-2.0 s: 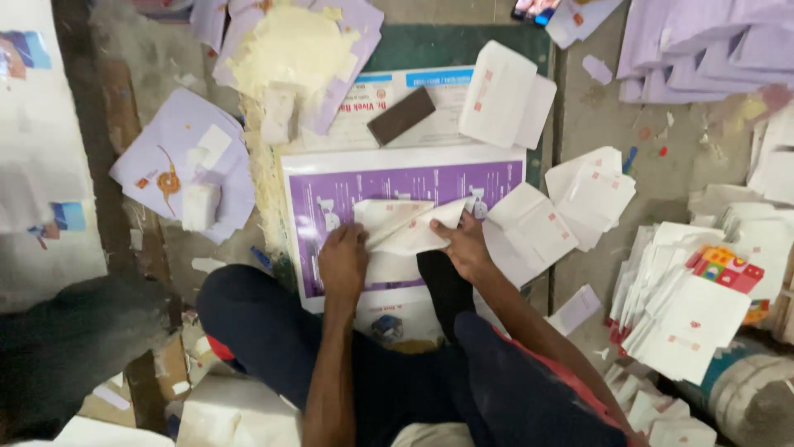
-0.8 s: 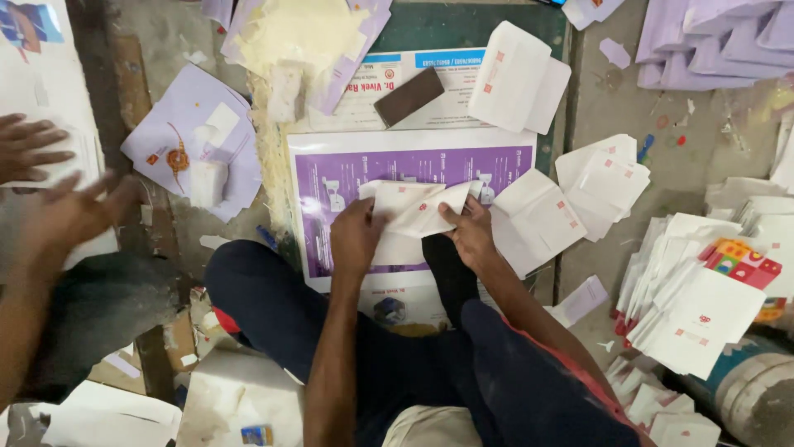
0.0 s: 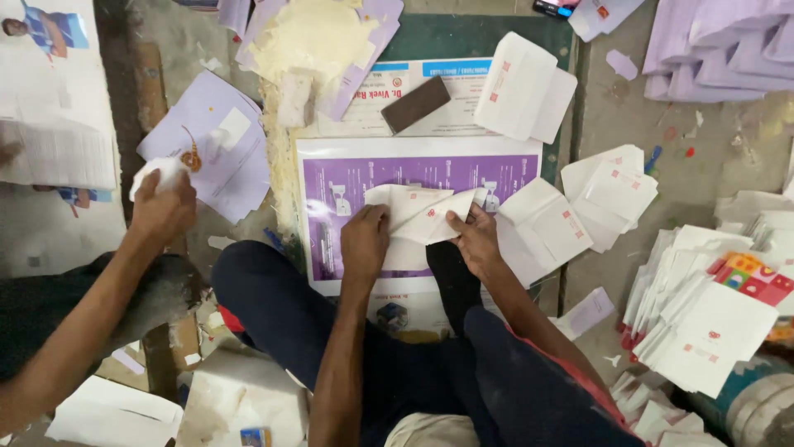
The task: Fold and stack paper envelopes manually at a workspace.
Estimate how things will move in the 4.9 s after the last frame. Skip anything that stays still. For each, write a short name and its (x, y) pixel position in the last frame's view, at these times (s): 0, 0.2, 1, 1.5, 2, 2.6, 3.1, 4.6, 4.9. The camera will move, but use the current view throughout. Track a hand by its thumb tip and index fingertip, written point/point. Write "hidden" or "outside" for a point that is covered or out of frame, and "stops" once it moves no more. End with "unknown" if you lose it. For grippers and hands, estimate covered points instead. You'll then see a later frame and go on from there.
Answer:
stack of white envelope blanks: (417, 220) (418, 220) (414, 216) (416, 215) (418, 216) (420, 211) (421, 215) (422, 204) (416, 207)
left hand: (403, 223)/(393, 208) (392, 220)/(385, 204) (401, 219)/(395, 204) (404, 218)/(392, 200) (419, 223)/(400, 214) (397, 212)/(389, 194) (414, 222)/(399, 197) (423, 218)/(406, 190) (410, 218)/(402, 205)

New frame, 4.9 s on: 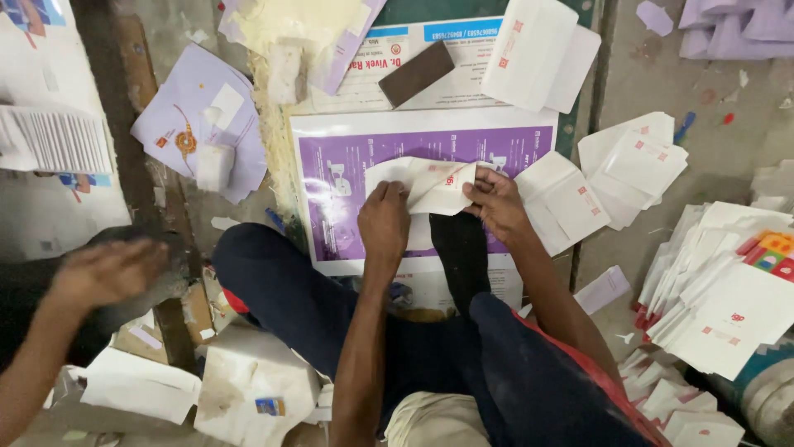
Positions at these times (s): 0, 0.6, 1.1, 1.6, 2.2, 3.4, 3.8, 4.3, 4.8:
left hand: (417, 201)/(409, 187) (436, 205)/(420, 175) (440, 202)/(423, 176) (443, 203)/(422, 177) (423, 199)/(414, 179) (435, 204)/(425, 178) (452, 204)/(430, 172) (450, 207)/(442, 198) (431, 199)/(427, 179)

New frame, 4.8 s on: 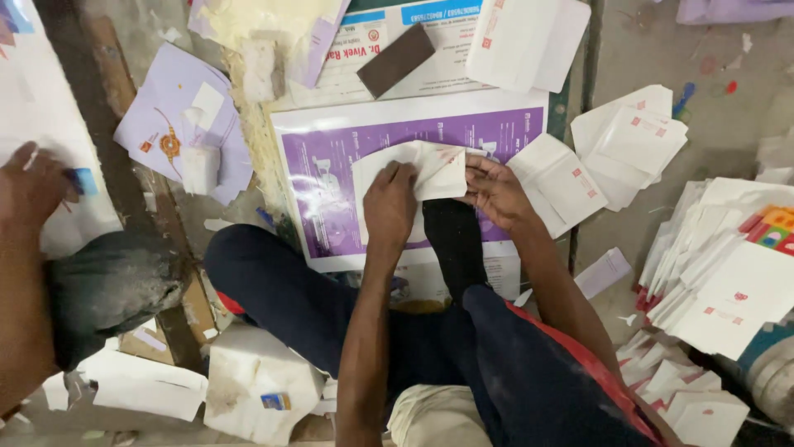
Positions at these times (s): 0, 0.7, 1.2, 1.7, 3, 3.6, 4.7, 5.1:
stack of white envelope blanks: (419, 174) (418, 171) (418, 172) (398, 172) (423, 189) (423, 189) (423, 189) hidden
stack of white envelope blanks: (556, 184) (556, 184) (556, 184) (556, 184) (542, 184) (554, 243) (457, 188) (450, 173)
left hand: (419, 185)/(414, 165) (447, 185)/(424, 149) (450, 186)/(427, 154) (434, 179)/(428, 161) (422, 181)/(398, 186) (498, 272)/(474, 230) (440, 217)/(439, 224) (400, 194)/(392, 185)
right hand: (469, 176)/(458, 164) (462, 179)/(459, 165) (458, 184)/(462, 170) (444, 159)/(443, 153) (552, 194)/(590, 153) (567, 265)/(588, 236) (482, 182)/(480, 151) (502, 194)/(476, 176)

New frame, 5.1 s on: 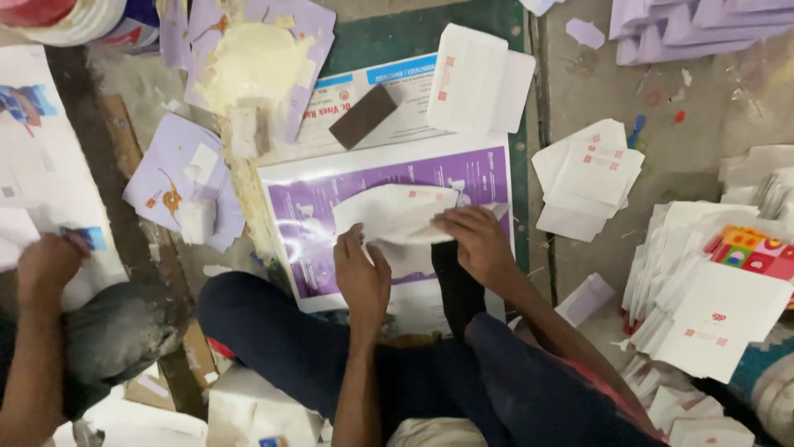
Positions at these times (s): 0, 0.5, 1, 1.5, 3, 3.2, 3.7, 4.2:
stack of white envelope blanks: (412, 221) (429, 227) (424, 222) (434, 223) (430, 218) stops
left hand: (368, 244)/(360, 235) (396, 233)/(384, 217) (386, 224)/(379, 214) (411, 238)/(414, 234) (405, 230)/(393, 207) (408, 230)/(396, 212) (411, 231)/(401, 205) (414, 234)/(401, 206)
right hand: (463, 237)/(436, 223) (460, 245)/(440, 226) (464, 241)/(443, 223) (453, 224)/(462, 207) (458, 219)/(470, 206) stops

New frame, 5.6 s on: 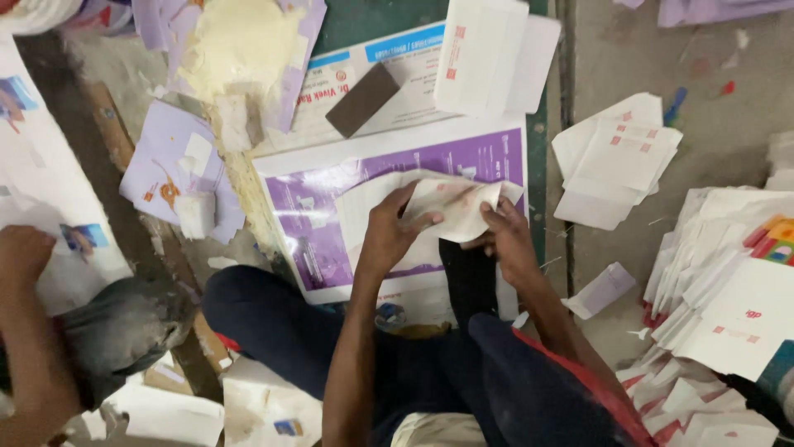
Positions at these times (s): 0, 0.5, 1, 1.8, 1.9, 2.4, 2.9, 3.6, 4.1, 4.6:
stack of white envelope blanks: (444, 211) (440, 203) (440, 197) (450, 200) (449, 201) (445, 199) stops
left hand: (440, 215)/(417, 176) (404, 191)/(409, 186) (406, 186)/(408, 182) (445, 223)/(444, 214) (434, 203)/(432, 198) (419, 207)/(408, 185) (422, 203)/(411, 182) (434, 216)/(419, 176) (442, 213)/(423, 176) (448, 218)/(426, 173)

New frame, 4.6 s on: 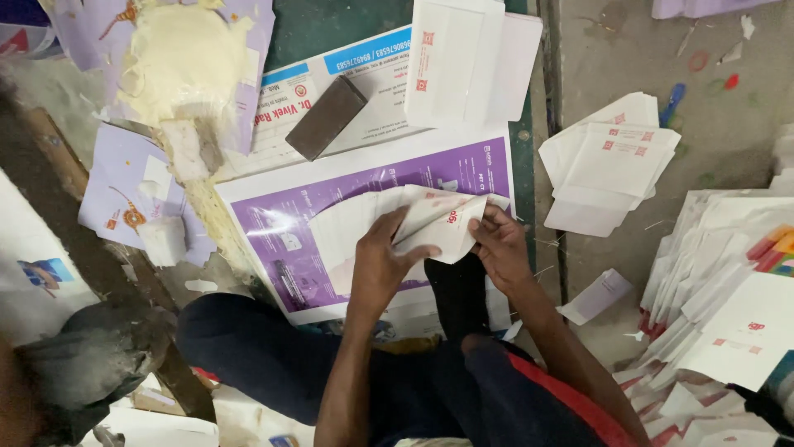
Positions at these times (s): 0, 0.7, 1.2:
left hand: (434, 253)/(410, 205) (426, 241)/(413, 214) (429, 237)/(418, 210)

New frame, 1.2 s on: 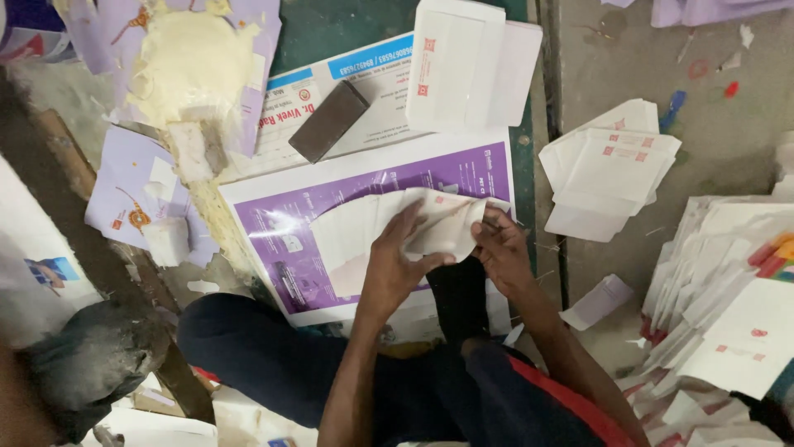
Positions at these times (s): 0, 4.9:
left hand: (428, 240)/(417, 214) (400, 208)/(422, 208)

